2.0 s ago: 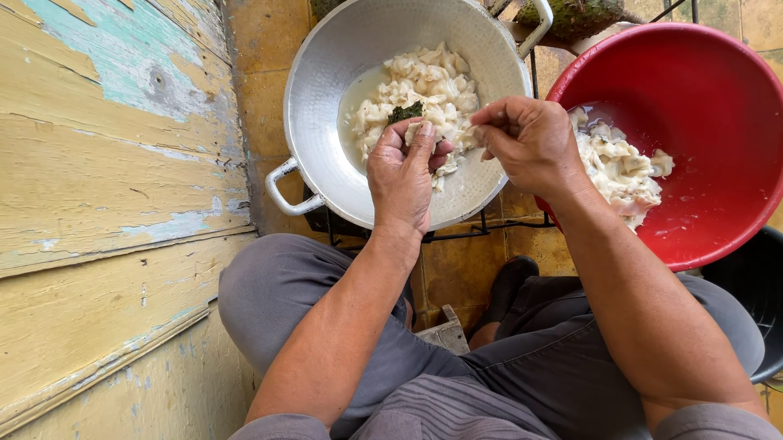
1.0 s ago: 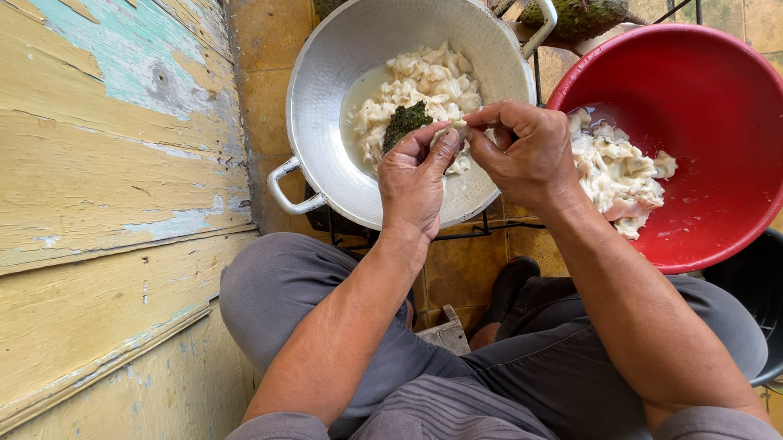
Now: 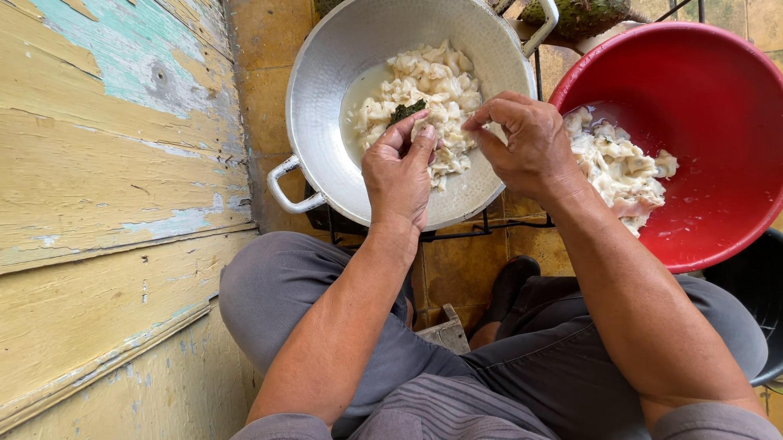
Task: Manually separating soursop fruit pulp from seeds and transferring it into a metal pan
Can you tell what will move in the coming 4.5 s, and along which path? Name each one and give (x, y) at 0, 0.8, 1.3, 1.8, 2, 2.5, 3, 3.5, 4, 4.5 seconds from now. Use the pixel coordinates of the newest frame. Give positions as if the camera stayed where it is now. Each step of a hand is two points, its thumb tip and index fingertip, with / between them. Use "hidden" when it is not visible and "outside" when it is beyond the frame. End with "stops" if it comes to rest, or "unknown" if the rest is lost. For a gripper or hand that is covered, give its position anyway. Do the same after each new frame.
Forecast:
soursop chunk with white pulp and dark green skin: (405, 116) (405, 116) (402, 127) (402, 127) (401, 126) (408, 125) (411, 120) (412, 124) (418, 122) (425, 108)
left hand: (431, 128)/(425, 110) (377, 123)/(369, 88) (380, 155)/(377, 115) (382, 140)/(378, 114) (385, 144)/(377, 114) (410, 152)/(391, 104) (424, 147)/(388, 93) (426, 152)/(384, 91) (416, 110)/(421, 99) (398, 86)/(413, 80)
right hand: (482, 130)/(473, 131) (476, 114)/(474, 113) (432, 134)/(420, 131) (432, 142)/(435, 131) (424, 142)/(425, 134) (455, 133)/(457, 128) (439, 125)/(430, 124) (458, 119)/(456, 115) (466, 111)/(459, 100) (505, 86)/(498, 79)

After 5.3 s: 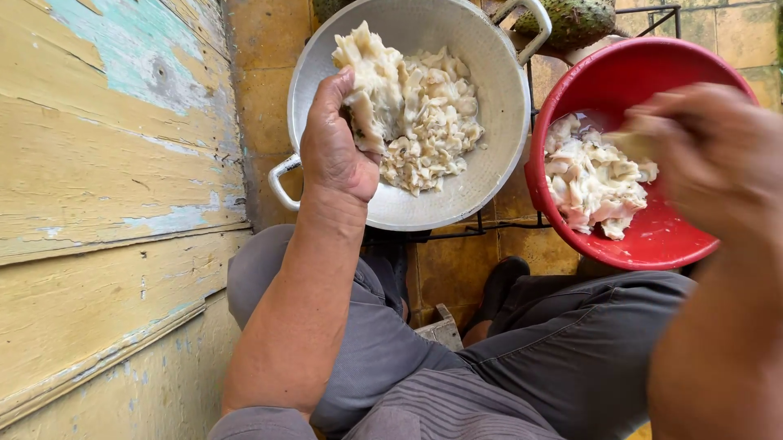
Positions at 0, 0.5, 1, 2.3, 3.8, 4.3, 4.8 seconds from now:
soursop chunk with white pulp and dark green skin: (372, 88) (367, 95) (358, 90) (357, 88) (365, 91) (406, 85) (422, 83)
left hand: (337, 78)/(359, 71) (331, 90)/(354, 80) (322, 89)/(346, 76) (320, 84)/(346, 81) (332, 92)/(354, 83) (434, 118)/(401, 86) (439, 120)/(408, 76)

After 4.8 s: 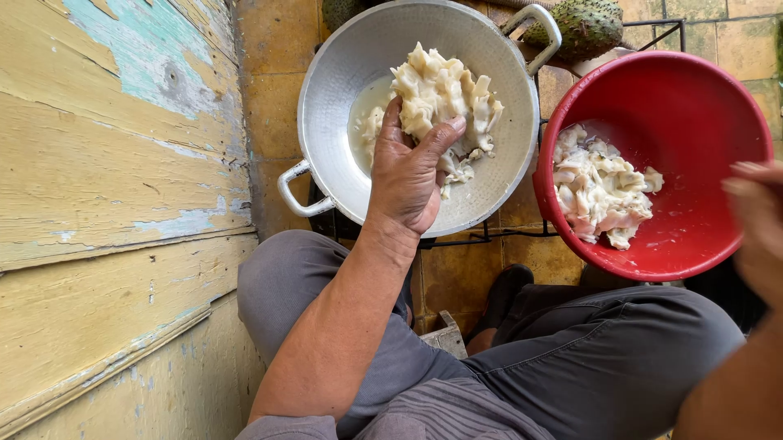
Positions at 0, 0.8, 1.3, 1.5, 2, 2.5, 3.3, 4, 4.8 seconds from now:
soursop chunk with white pulp and dark green skin: (436, 94) (435, 103) (432, 102) (446, 105) (454, 111) (449, 107) (393, 94) (382, 93) (372, 88)
left hand: (453, 132)/(421, 86) (461, 141)/(431, 98) (461, 123)/(426, 99) (475, 131)/(443, 108) (470, 132)/(443, 109) (472, 129)/(442, 107) (420, 111)/(385, 90) (409, 105)/(372, 90) (403, 101)/(367, 88)
right hand: (742, 184)/(744, 173) (516, 130)/(521, 126) (496, 137)/(501, 127) (487, 128)/(498, 115) (514, 129)/(512, 119) (509, 127)/(513, 104) (516, 122)/(517, 119) (459, 132)/(452, 127) (476, 128)/(468, 123)

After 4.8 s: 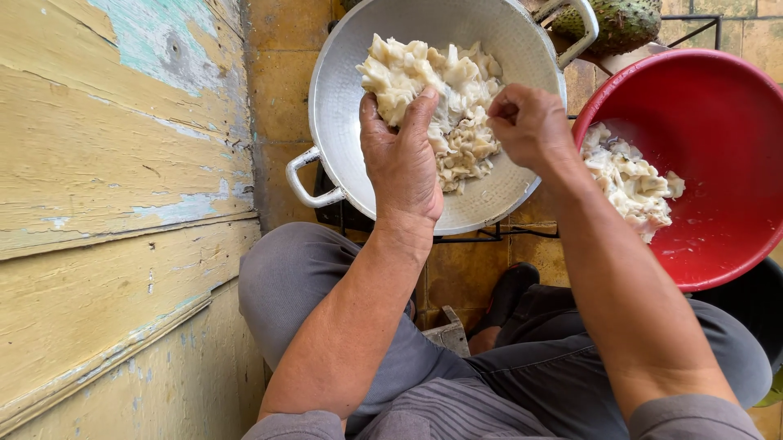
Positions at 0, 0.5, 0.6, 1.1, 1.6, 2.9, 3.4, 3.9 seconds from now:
soursop chunk with white pulp and dark green skin: (404, 77) (408, 84) (405, 82) (399, 76) (401, 78) (406, 89) (418, 86) (454, 93)
left hand: (439, 93)/(398, 76) (431, 105)/(404, 81) (426, 101)/(402, 79) (422, 98)/(394, 76) (420, 100)/(395, 76) (436, 99)/(398, 83) (447, 109)/(411, 88) (455, 112)/(444, 83)
right hand: (501, 123)/(494, 118) (503, 103)/(504, 94) (481, 126)/(479, 115) (462, 135)/(463, 131) (460, 134)/(469, 134) (752, 150)/outside unknown

